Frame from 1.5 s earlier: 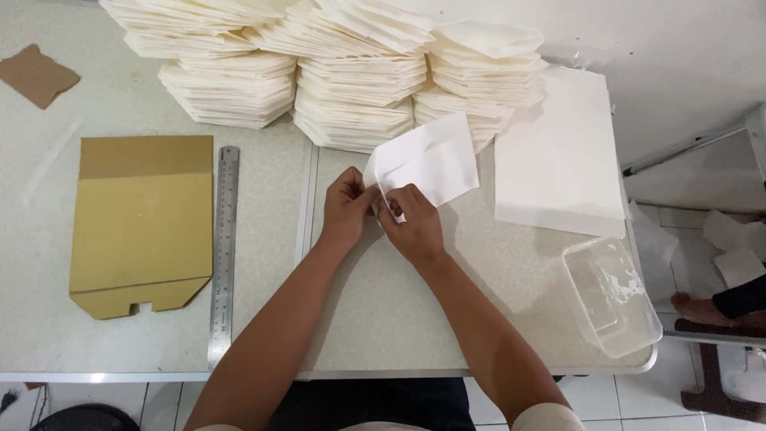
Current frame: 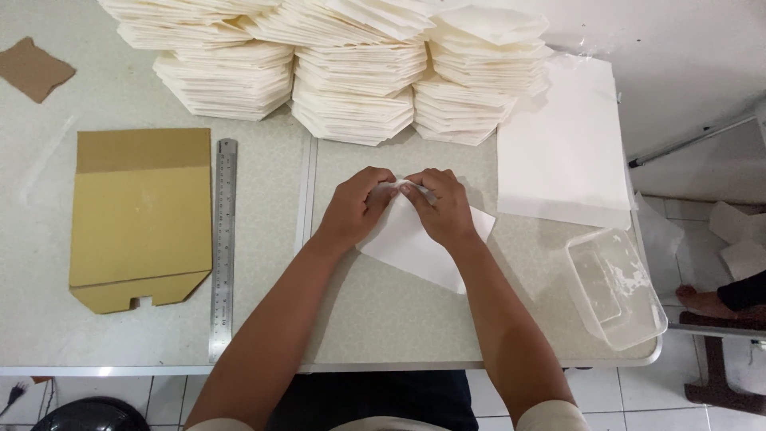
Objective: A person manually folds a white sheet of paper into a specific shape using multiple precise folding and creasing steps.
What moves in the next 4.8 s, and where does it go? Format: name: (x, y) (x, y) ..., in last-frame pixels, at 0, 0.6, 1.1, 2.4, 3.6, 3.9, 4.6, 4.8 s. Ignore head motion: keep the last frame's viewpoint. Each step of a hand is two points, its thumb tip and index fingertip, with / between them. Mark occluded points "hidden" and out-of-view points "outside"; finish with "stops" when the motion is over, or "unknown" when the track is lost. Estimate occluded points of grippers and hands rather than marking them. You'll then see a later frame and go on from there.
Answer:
left hand: (392, 188)/(393, 181) (391, 187)/(390, 182) (397, 195)/(395, 187) (397, 191)/(400, 183) (385, 195)/(382, 199) (385, 197)/(381, 202) (383, 183)/(385, 185) (388, 188)/(388, 184)

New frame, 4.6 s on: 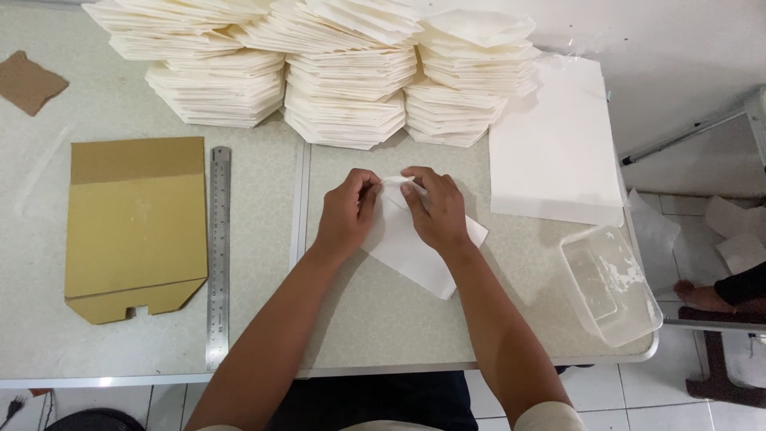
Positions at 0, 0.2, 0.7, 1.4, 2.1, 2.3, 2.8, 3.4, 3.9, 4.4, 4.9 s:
white folded paper bag: (419, 237) (418, 241) (415, 246) (411, 248) (412, 248) (412, 249) (396, 220) (385, 226) stops
left hand: (376, 186)/(378, 187) (380, 190)/(381, 187) (383, 195)/(388, 188) (381, 195)/(387, 188) (381, 193)/(388, 180) (388, 196)/(392, 178) (348, 169)/(355, 155) (346, 179)/(340, 182) (330, 182)/(336, 163) (329, 184)/(335, 169) (329, 184)/(336, 170)
right hand: (405, 181)/(402, 179) (401, 183)/(398, 181) (400, 189)/(394, 195) (410, 188)/(405, 195) (407, 189)/(405, 198) (398, 197)/(401, 208) (404, 205)/(411, 197) (388, 201)/(392, 178) (355, 226)/(369, 188) (395, 238)/(412, 202) (405, 271)/(441, 215)

